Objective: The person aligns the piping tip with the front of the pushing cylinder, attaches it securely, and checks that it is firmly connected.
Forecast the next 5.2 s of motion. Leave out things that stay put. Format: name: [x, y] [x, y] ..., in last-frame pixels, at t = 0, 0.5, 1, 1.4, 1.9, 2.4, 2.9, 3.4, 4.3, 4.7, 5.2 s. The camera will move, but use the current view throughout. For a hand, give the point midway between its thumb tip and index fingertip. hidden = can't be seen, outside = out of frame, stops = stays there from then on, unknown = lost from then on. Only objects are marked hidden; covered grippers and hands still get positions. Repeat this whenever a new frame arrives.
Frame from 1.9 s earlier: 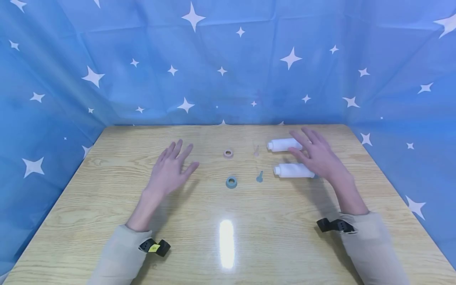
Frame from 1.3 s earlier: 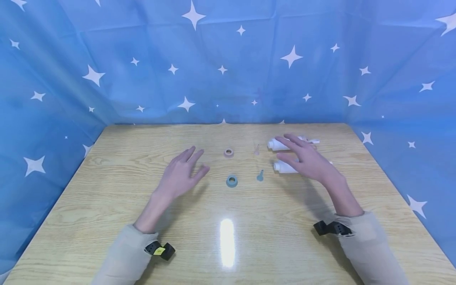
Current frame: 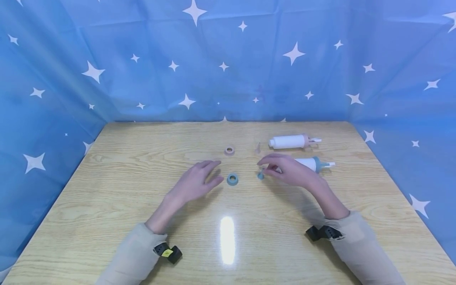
blue coupler ring: [232, 180] [232, 180] [233, 179] [233, 177] [231, 178] [232, 173] [235, 167] [239, 166] [247, 169] stops
blue piping tip: [261, 175] [261, 176] [262, 177] [263, 177] [264, 173] [263, 166] [260, 165] [255, 167] [257, 168] [255, 169] [251, 169]
left hand: [227, 170] [233, 171] [239, 174] [241, 178] [238, 179] [239, 175] [243, 169] [246, 168] [253, 172] stops
right hand: [267, 169] [267, 175] [268, 178] [268, 180] [270, 175] [269, 169] [266, 169] [264, 172] [260, 172] stops

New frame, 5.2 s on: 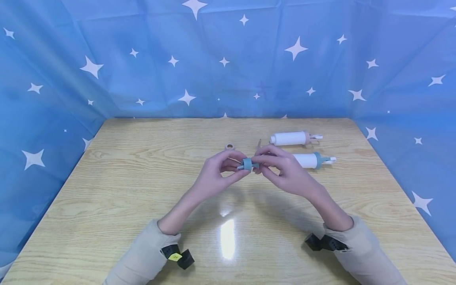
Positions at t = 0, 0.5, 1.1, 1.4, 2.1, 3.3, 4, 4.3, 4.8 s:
blue coupler ring: [247, 164] [250, 165] [253, 169] [254, 170] [256, 172] [254, 170] [250, 167] [248, 166] [246, 164]
blue piping tip: [252, 165] [243, 164] [244, 167] [244, 167] [243, 174] [243, 174] [239, 171] [237, 170] [235, 168]
left hand: [253, 167] [255, 168] [258, 172] [259, 172] [262, 176] [259, 174] [254, 170] [253, 169] [251, 168]
right hand: [261, 166] [260, 168] [264, 169] [263, 168] [263, 168] [265, 168] [279, 158] [283, 155] [290, 150]

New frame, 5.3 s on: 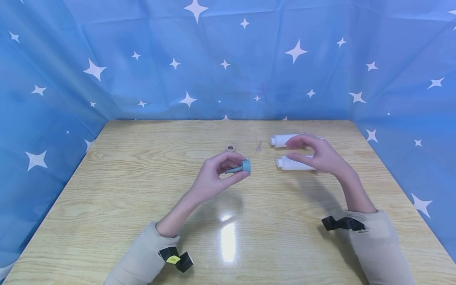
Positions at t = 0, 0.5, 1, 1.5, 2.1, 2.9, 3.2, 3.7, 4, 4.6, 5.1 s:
white piping cylinder with blue plunger end: [299, 164] [299, 164] [299, 164] [299, 164] [299, 165] [295, 161] [293, 160] [287, 163] [283, 167] [279, 171] [278, 171]
right hand: [294, 151] [298, 154] [298, 161] [301, 164] [299, 168] [293, 162] [292, 161] [288, 163] [284, 167] [279, 172] [277, 173]

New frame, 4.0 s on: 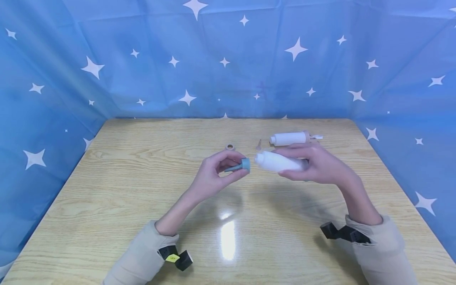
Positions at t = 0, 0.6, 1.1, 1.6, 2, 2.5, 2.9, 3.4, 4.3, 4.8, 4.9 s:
white piping cylinder with blue plunger end: [283, 164] [278, 168] stops
right hand: [284, 165] [278, 171] stops

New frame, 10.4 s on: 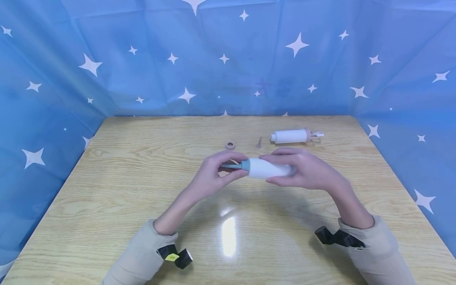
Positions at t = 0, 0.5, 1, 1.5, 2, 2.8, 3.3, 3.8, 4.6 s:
blue coupler ring: [245, 166] [245, 165] [244, 167] [244, 169] [241, 169] [235, 169] [234, 170] [231, 175] [229, 179]
blue piping tip: [232, 166] [233, 165] [232, 167] [232, 169] [230, 169] [225, 169] [225, 170] [224, 176] [223, 179]
white piping cylinder with blue plunger end: [271, 169] [272, 169] [270, 169] [271, 171] [267, 171] [262, 172] [259, 173] [255, 176] [252, 180]
left hand: [253, 168] [253, 166] [252, 169] [252, 173] [255, 171] [249, 172] [247, 173] [243, 178] [240, 182]
right hand: [272, 171] [272, 171] [270, 172] [270, 173] [267, 174] [271, 176] [270, 177] [266, 179] [266, 182]

